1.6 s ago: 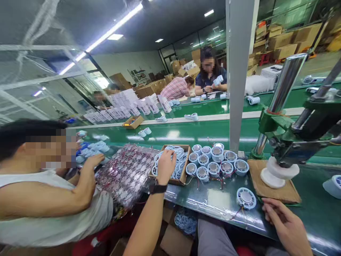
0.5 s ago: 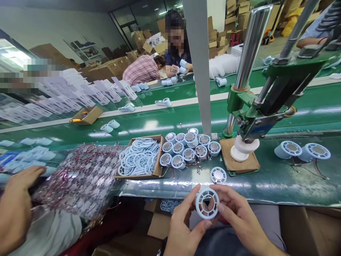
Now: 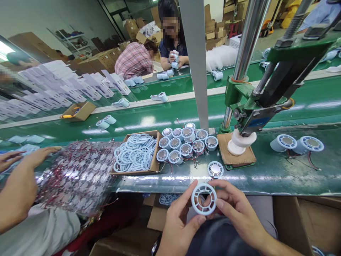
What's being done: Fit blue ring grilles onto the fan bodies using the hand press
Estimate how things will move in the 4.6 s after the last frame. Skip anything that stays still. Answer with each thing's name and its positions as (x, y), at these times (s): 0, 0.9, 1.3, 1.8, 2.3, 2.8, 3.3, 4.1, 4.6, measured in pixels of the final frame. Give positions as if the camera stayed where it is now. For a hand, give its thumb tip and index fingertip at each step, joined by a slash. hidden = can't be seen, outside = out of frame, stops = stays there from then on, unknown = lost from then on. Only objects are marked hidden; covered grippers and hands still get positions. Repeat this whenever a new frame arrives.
blue ring grille: (204, 199) (205, 205) (205, 205) (181, 215) hidden hidden hidden hidden hidden
blue ring grille: hidden hidden hidden hidden hidden hidden (200, 191) (207, 201) (206, 205)
left hand: (204, 215)/(196, 183) (199, 218)/(193, 188) (199, 220)/(194, 188) (181, 213)/(182, 205) (140, 193)/(145, 189) (134, 150)/(136, 148) (190, 201)/(200, 203) (219, 222)/(206, 187) (217, 230)/(203, 190)
right hand: (215, 199)/(205, 186) (213, 208)/(209, 196) (212, 207)/(208, 195) (221, 199)/(219, 194) (232, 180)/(232, 175) (236, 178)/(234, 174) (206, 194)/(199, 174) (221, 190)/(207, 174) (218, 197)/(204, 187)

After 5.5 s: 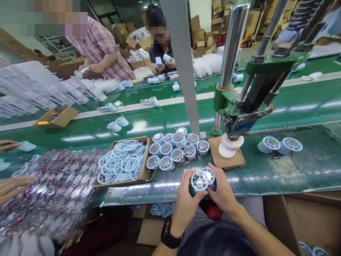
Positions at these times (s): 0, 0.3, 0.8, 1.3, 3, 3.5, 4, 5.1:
blue ring grille: (199, 181) (206, 178) (207, 180) (206, 181) (231, 140) (247, 143) (265, 146) (265, 146)
blue fan body with wires: (208, 176) (207, 181) (207, 182) (206, 181) (229, 146) (245, 147) (263, 148) (263, 148)
left hand: (206, 188)/(196, 173) (208, 186)/(205, 169) (207, 188)/(207, 170) (206, 187)/(203, 171) (134, 158)/(138, 148) (141, 160)/(138, 153) (120, 155)/(119, 158) (196, 200)/(192, 174)
right hand: (208, 183)/(205, 164) (212, 189)/(209, 162) (212, 190)/(208, 161) (215, 189)/(201, 167) (223, 149)/(241, 129) unknown

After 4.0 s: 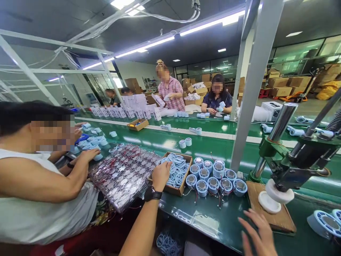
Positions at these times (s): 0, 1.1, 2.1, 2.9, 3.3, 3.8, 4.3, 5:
blue ring grille: hidden (236, 231) (238, 250) (208, 253) (223, 246) (222, 242) (220, 242) (217, 247)
left hand: (172, 163)/(170, 165) (236, 233)/(231, 206) (225, 205)/(221, 220) (206, 236)/(205, 249) (188, 209)/(184, 228) (222, 251)/(222, 226) (218, 246)/(215, 227) outside/(208, 226)

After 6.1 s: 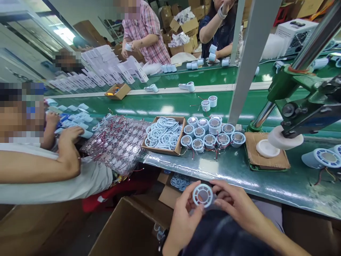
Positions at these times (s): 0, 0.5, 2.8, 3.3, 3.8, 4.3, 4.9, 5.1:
blue ring grille: hidden hidden (205, 167) (203, 191) (234, 201) (234, 200) (235, 203) (234, 203)
left hand: (202, 203)/(197, 185) (172, 173)/(174, 173) (205, 171)/(201, 158) (209, 198)/(196, 174) (239, 216)/(222, 179) (243, 228)/(225, 181) (249, 239)/(228, 185) (245, 234)/(226, 187)
right hand: (215, 201)/(209, 186) (243, 181)/(238, 176) unknown

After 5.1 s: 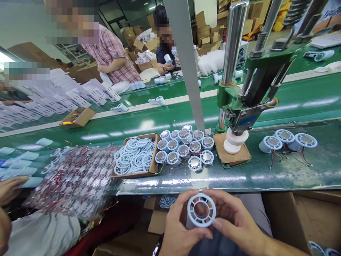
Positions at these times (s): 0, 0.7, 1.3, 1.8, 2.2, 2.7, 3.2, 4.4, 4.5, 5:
blue ring grille: (201, 210) (202, 210) (200, 207) (199, 206) (202, 214) (203, 216) (202, 209) (203, 211) (202, 208) (183, 186)
left hand: (214, 238)/(197, 194) (213, 234)/(198, 191) (212, 232)/(199, 188) (213, 232)/(199, 187) (209, 228)/(198, 198) (210, 232)/(197, 197) (209, 229)/(198, 192) (213, 234)/(201, 194) (209, 229)/(197, 191) (188, 191)/(180, 180)
right hand: (212, 223)/(200, 194) (210, 212)/(195, 192) (211, 206)/(193, 188) (212, 203)/(195, 188) (209, 214)/(196, 196) (208, 214)/(196, 197) (209, 208)/(194, 192) (213, 201)/(195, 189) (212, 203)/(195, 190) (197, 175)/(193, 163)

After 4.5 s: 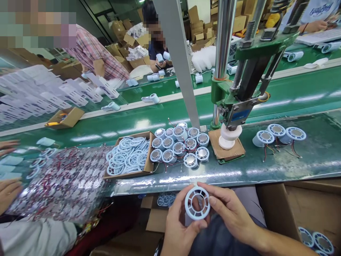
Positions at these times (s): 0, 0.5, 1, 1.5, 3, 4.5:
blue ring grille: (198, 203) (179, 183) (184, 183) (203, 176) (204, 176) (249, 139)
blue fan body with wires: (190, 161) (190, 160) (211, 172) (204, 179) (204, 178) (230, 140)
left hand: (204, 223)/(193, 187) (184, 187)/(176, 177) (188, 186)/(182, 174) (203, 185)/(203, 168) (206, 183)/(200, 168) (178, 134)/(176, 122)
right hand: (207, 198)/(190, 186) (193, 172)/(189, 159) (212, 180)/(206, 173) (207, 181)/(208, 164) (211, 182)/(202, 165) unknown

